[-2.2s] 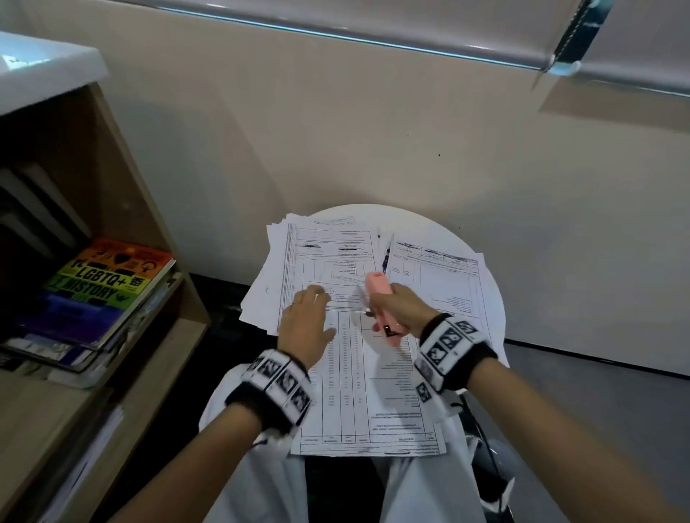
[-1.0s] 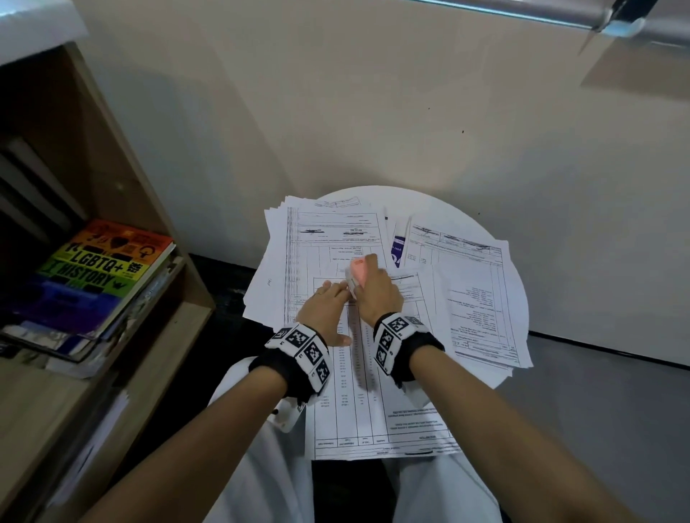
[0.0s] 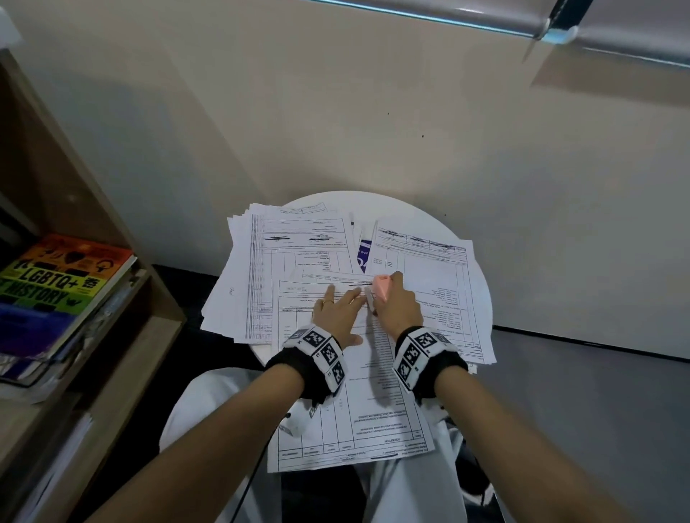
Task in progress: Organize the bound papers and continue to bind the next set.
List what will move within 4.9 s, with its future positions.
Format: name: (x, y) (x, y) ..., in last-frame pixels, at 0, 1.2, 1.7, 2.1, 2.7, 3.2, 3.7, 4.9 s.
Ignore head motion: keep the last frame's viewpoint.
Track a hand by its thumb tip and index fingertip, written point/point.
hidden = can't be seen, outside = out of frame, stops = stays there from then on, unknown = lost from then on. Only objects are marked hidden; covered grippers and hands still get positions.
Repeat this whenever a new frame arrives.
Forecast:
pink stapler: (382, 289) (411, 275) (549, 387) outside outside (648, 522) (418, 327) (414, 330)
set of forms with number columns: (350, 375) (355, 375) (337, 367) (337, 367) (337, 367) (337, 367) (343, 359) (356, 359)
left hand: (361, 339)/(362, 292) (374, 306)/(369, 310) (516, 387)/(512, 381) (522, 442)/(537, 458) (484, 456)/(491, 455) (535, 371)/(538, 368) (330, 363)/(270, 336) (308, 325)/(300, 315)
right hand: (375, 295)/(389, 281) (400, 285)/(414, 261) (531, 385)/(550, 370) outside outside (599, 515)/(628, 519) (393, 348)/(403, 343) (387, 348)/(401, 342)

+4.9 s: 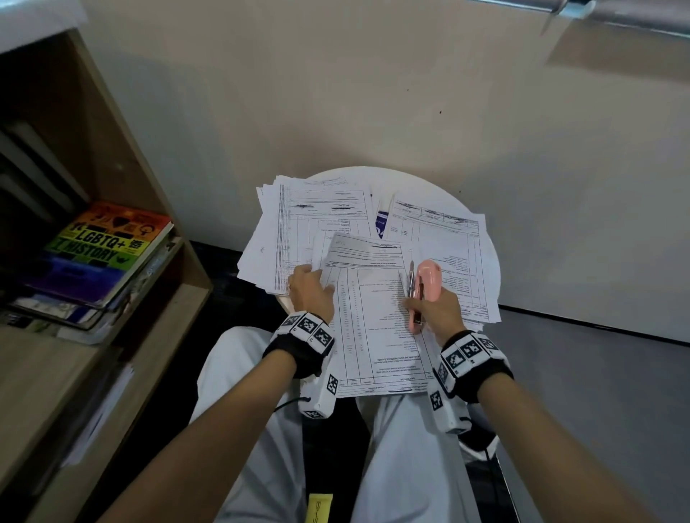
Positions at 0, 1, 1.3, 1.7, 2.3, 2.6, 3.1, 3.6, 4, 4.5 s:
pink stapler: (426, 289) (420, 274) (481, 208) (462, 217) (468, 214) (508, 177) (419, 54) (403, 60) (507, 65) (490, 275)
set of forms with number columns: (372, 315) (364, 308) (382, 216) (394, 208) (394, 225) (384, 229) (373, 218) (365, 222) (375, 231) (430, 263)
left hand: (330, 282)/(322, 275) (315, 260)/(318, 251) (310, 177)/(312, 162) (320, 176)/(318, 175) (331, 175)/(336, 181) (327, 178)/(333, 188) (339, 176)/(347, 186) (338, 167)/(345, 170) (319, 164)/(328, 163) (345, 213)/(331, 206)
right hand: (401, 305)/(414, 300) (394, 293)/(416, 279) (419, 233)/(479, 184) (418, 243)/(442, 206) (421, 239)/(444, 207) (441, 179)/(495, 161) outside/(403, 16) outside/(366, 31) outside (466, 247)/(467, 255)

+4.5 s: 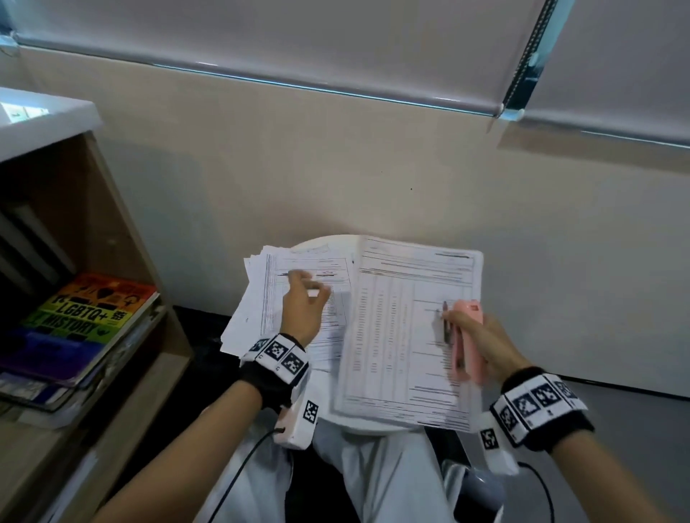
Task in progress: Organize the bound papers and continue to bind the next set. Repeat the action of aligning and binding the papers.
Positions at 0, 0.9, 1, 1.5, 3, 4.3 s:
pink stapler: (466, 341) (428, 326) (419, 341) (414, 346) (327, 322) (383, 325)
set of forms with number columns: (410, 330) (422, 316) stops
set of forms with black scribbles: (313, 297) (311, 307) (311, 306) (300, 287) (360, 397) (370, 398)
left hand: (328, 285)/(314, 278) (296, 336)/(248, 315) (289, 323)/(261, 317) (261, 314)/(256, 310) (321, 364)/(314, 325) (361, 363)/(360, 321)
right hand: (442, 315)/(443, 322) (411, 330)/(417, 337) (400, 345)/(407, 352) (398, 350)/(407, 356) (320, 320)/(332, 312) (378, 322)/(384, 310)

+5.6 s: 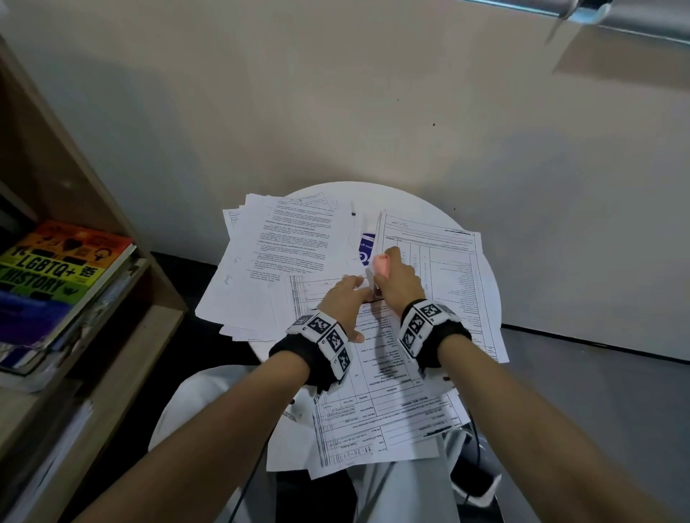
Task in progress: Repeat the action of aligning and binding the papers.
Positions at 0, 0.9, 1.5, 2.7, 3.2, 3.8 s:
pink stapler: (381, 270) (494, 362) outside (596, 500) (416, 323) (476, 332)
set of forms with black scribbles: (372, 375) (354, 351) (354, 351) (354, 351) (365, 363) (400, 349)
left hand: (361, 339)/(371, 290) (469, 357)/(462, 348) (524, 459)/(526, 462) (482, 359)/(482, 337) (346, 371)/(286, 334) (323, 353)/(293, 338)
right hand: (377, 272)/(385, 257) (478, 352)/(495, 321) outside (544, 506)/(575, 494) (383, 336)/(411, 322) (445, 339)/(464, 338)

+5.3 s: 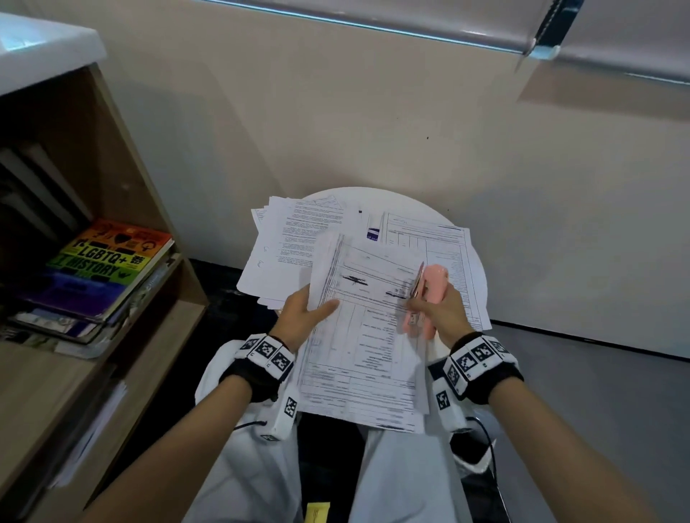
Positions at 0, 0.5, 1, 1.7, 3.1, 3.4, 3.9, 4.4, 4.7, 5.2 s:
pink stapler: (430, 295) (423, 288) (441, 260) (437, 243) (362, 106) (372, 101) (473, 279) (485, 278) (465, 271) (443, 287)
set of forms with black scribbles: (364, 332) (364, 305) (380, 251) (382, 235) (370, 263) (372, 262) (385, 253) (448, 269) (429, 263) (432, 257)
left hand: (336, 299)/(336, 287) (326, 271)/(314, 254) (333, 241)/(322, 210) (335, 204)/(337, 196) (328, 199)/(325, 203) (326, 197)/(325, 202) (327, 201)/(328, 191) (292, 275)/(252, 267) (283, 279)/(250, 264) (261, 258)/(247, 253)
right hand: (402, 307)/(417, 295) (397, 300)/(403, 290) (404, 282)/(423, 248) (400, 260)/(419, 232) (340, 72)/(343, 90) (353, 57)/(365, 59) (466, 246)/(444, 250) (473, 254)/(472, 265) (448, 247)/(461, 264) (434, 265)/(433, 276)

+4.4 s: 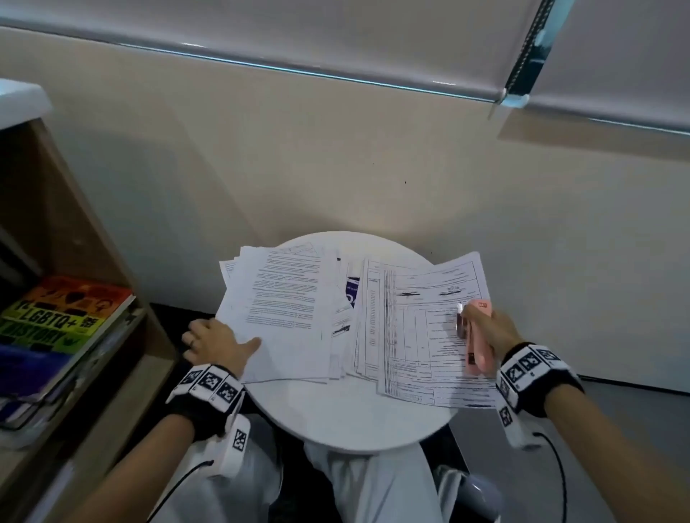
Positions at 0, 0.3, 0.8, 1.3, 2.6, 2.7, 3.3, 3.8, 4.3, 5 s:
pink stapler: (475, 336) (453, 326) (430, 349) (341, 326) (309, 329) (309, 329) (304, 305) (372, 325) (362, 310) (371, 288)
set of forms with black scribbles: (433, 332) (414, 323) (419, 322) stops
set of papers with paragraph text: (280, 311) (280, 311) (266, 301) (256, 306) (330, 407) (330, 409) (333, 399) (344, 399) stops
left hand: (261, 339)/(216, 330) (252, 342)/(215, 327) (224, 324)/(209, 318) (181, 339)/(189, 319) (297, 379)/(287, 330) (299, 379)/(289, 332) (296, 380)/(290, 341) (350, 369)/(336, 326) (359, 383)/(350, 328) (357, 382)/(351, 331)
right hand: (460, 310)/(460, 321) (434, 300)/(449, 316) (419, 326)/(418, 335) (327, 305)/(325, 311) (303, 333)/(321, 326) (303, 334)/(321, 325) (295, 311)/(312, 306) (361, 324)/(379, 317) (358, 314)/(371, 301) (364, 289)/(376, 284)

